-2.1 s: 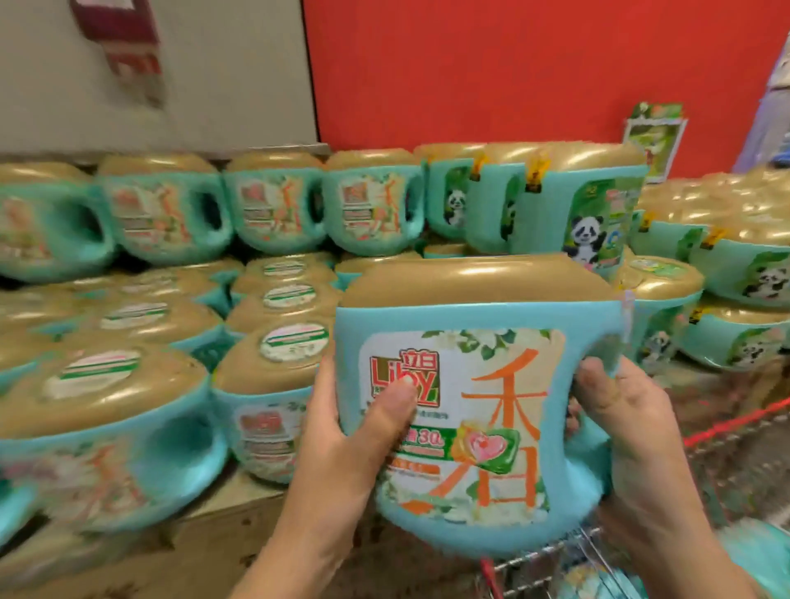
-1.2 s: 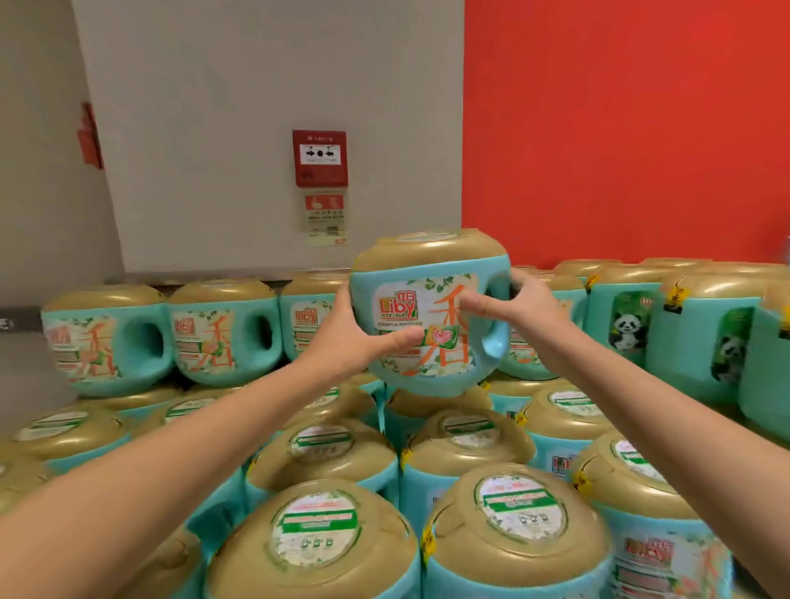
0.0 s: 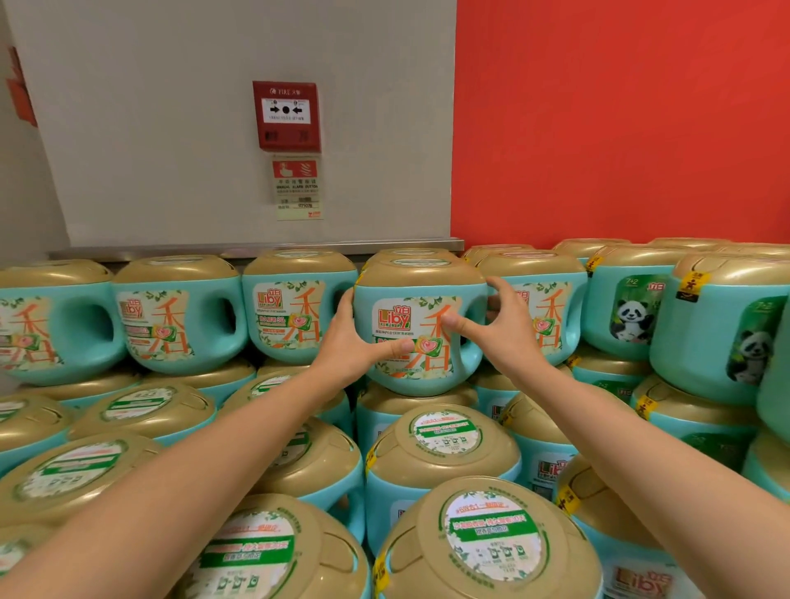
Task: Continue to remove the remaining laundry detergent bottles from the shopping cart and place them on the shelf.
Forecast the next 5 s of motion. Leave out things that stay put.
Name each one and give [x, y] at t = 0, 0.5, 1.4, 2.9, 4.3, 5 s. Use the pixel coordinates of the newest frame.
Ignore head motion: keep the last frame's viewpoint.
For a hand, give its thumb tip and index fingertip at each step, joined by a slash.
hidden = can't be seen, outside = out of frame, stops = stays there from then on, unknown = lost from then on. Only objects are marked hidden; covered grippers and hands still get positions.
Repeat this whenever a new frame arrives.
teal detergent bottle with gold lid: [420, 324] [434, 313] stops
left hand: [415, 345]/[362, 292] [399, 316]/[363, 299] outside outside unknown
right hand: [442, 314]/[489, 277] [507, 326]/[525, 303] unknown

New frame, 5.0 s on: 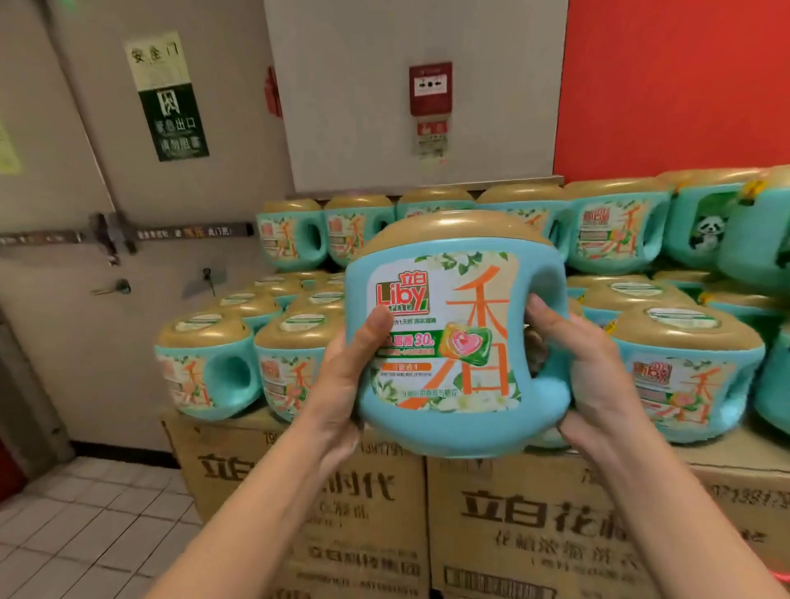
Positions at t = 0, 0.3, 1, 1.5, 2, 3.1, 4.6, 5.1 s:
teal detergent bottle with gold lid: [459, 333] [417, 223] [407, 221] [408, 227] [406, 228] [394, 223] hidden hidden
left hand: [411, 339]/[423, 316] [384, 210]/[395, 213] [389, 232]/[392, 215] [392, 235]/[394, 224] [391, 236]/[375, 220] [381, 258]/[386, 254] outside outside
right hand: [520, 309]/[500, 313] [461, 200]/[462, 227] [422, 234]/[445, 212] [424, 232]/[453, 211] [419, 230]/[460, 208] [499, 262]/[492, 256] outside outside

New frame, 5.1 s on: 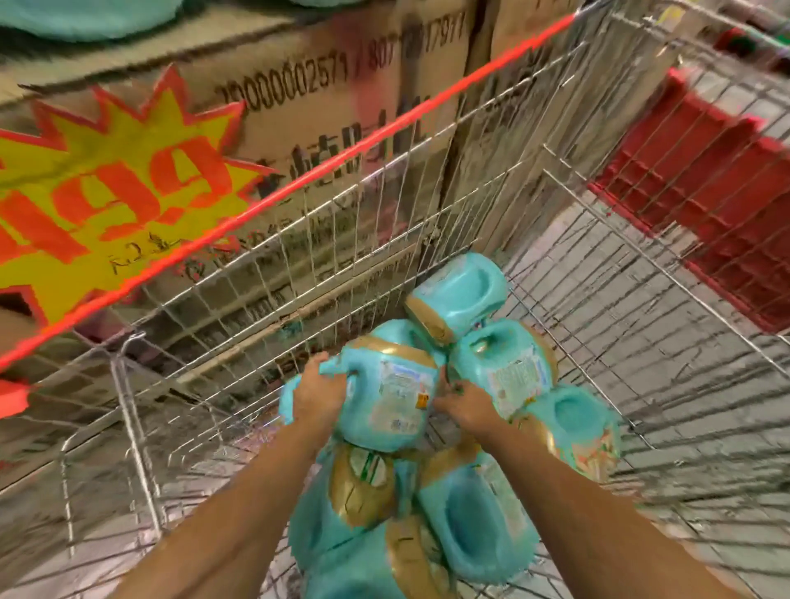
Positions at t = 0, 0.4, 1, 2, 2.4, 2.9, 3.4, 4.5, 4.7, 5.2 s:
teal detergent bottle with gold lid: [383, 393] [386, 393] [389, 327] [362, 424] [337, 444] [278, 587] hidden hidden hidden hidden
left hand: [353, 372]/[340, 362] [350, 384]/[343, 379] [334, 332]/[334, 327] [192, 447]/[248, 401] [141, 545]/[307, 371] outside/[105, 435] unknown
right hand: [425, 401]/[435, 397] [408, 414]/[408, 394] [415, 331]/[423, 313] [373, 570]/[439, 302] [481, 436]/[449, 315] [478, 497]/[478, 587] unknown

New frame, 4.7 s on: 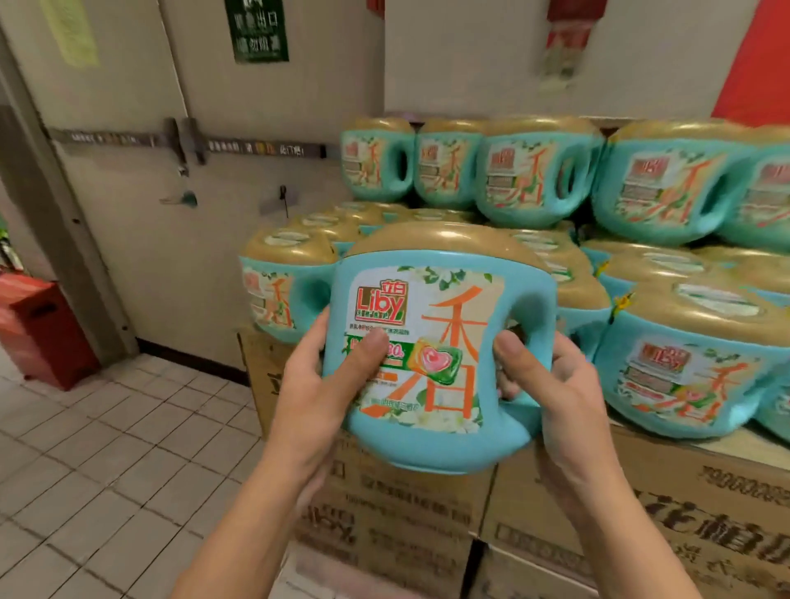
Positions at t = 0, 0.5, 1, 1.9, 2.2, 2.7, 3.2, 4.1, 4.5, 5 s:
teal detergent bottle with gold lid: [439, 346] [421, 131] [411, 141] [420, 151] [425, 155] stops
left hand: [400, 348]/[384, 312] [406, 155]/[388, 120] [403, 165]/[383, 93] [415, 175]/[395, 114] [417, 176]/[398, 115] [419, 176]/[398, 111] [417, 179]/[393, 133] [352, 203]/[338, 212] [356, 201]/[342, 209] [351, 141]/[357, 136]
right hand: [494, 347]/[489, 333] [455, 120]/[469, 125] [436, 142]/[456, 126] [508, 147]/[530, 111] [514, 146]/[538, 111] [509, 148]/[533, 114] [513, 148]/[537, 111] [519, 155]/[537, 115] [525, 156]/[545, 117] [530, 129]/[546, 100]

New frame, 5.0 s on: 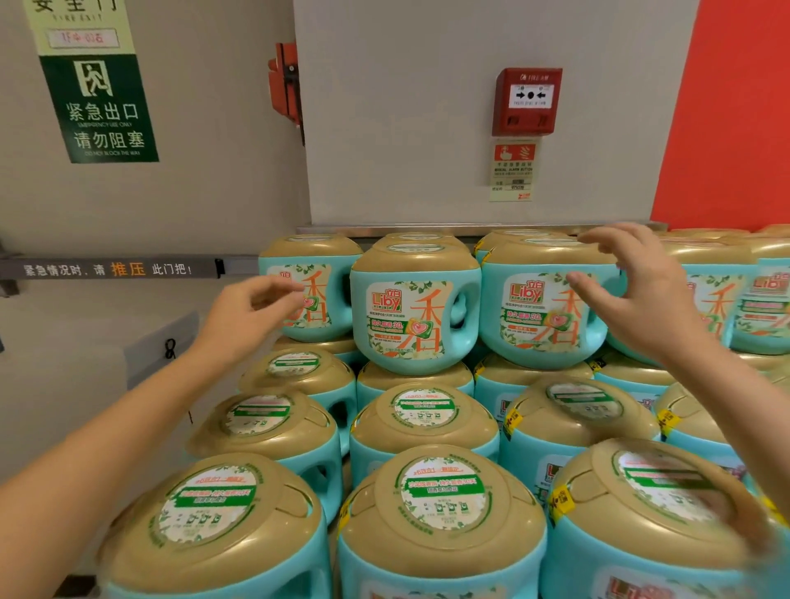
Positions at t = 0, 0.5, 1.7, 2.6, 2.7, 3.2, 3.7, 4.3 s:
left hand: [300, 295]/[309, 287] outside unknown
right hand: [571, 274]/[580, 238] outside unknown

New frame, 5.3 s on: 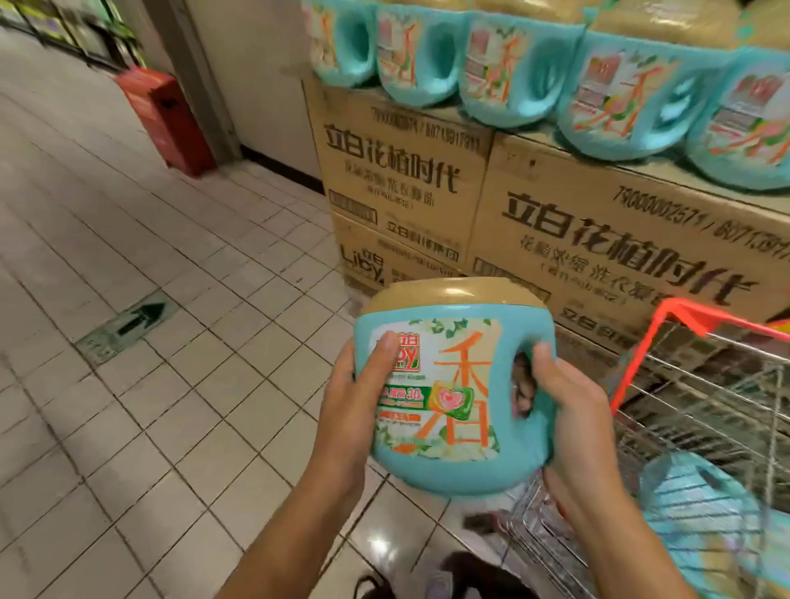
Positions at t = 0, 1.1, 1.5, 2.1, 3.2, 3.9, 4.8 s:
teal detergent bottle with gold lid: [454, 385] outside outside outside outside outside hidden
left hand: [388, 343]/[400, 337] outside outside outside outside outside [341, 212]/[346, 211]
right hand: [525, 339]/[519, 380] outside outside outside outside outside [326, 297]/[326, 287]

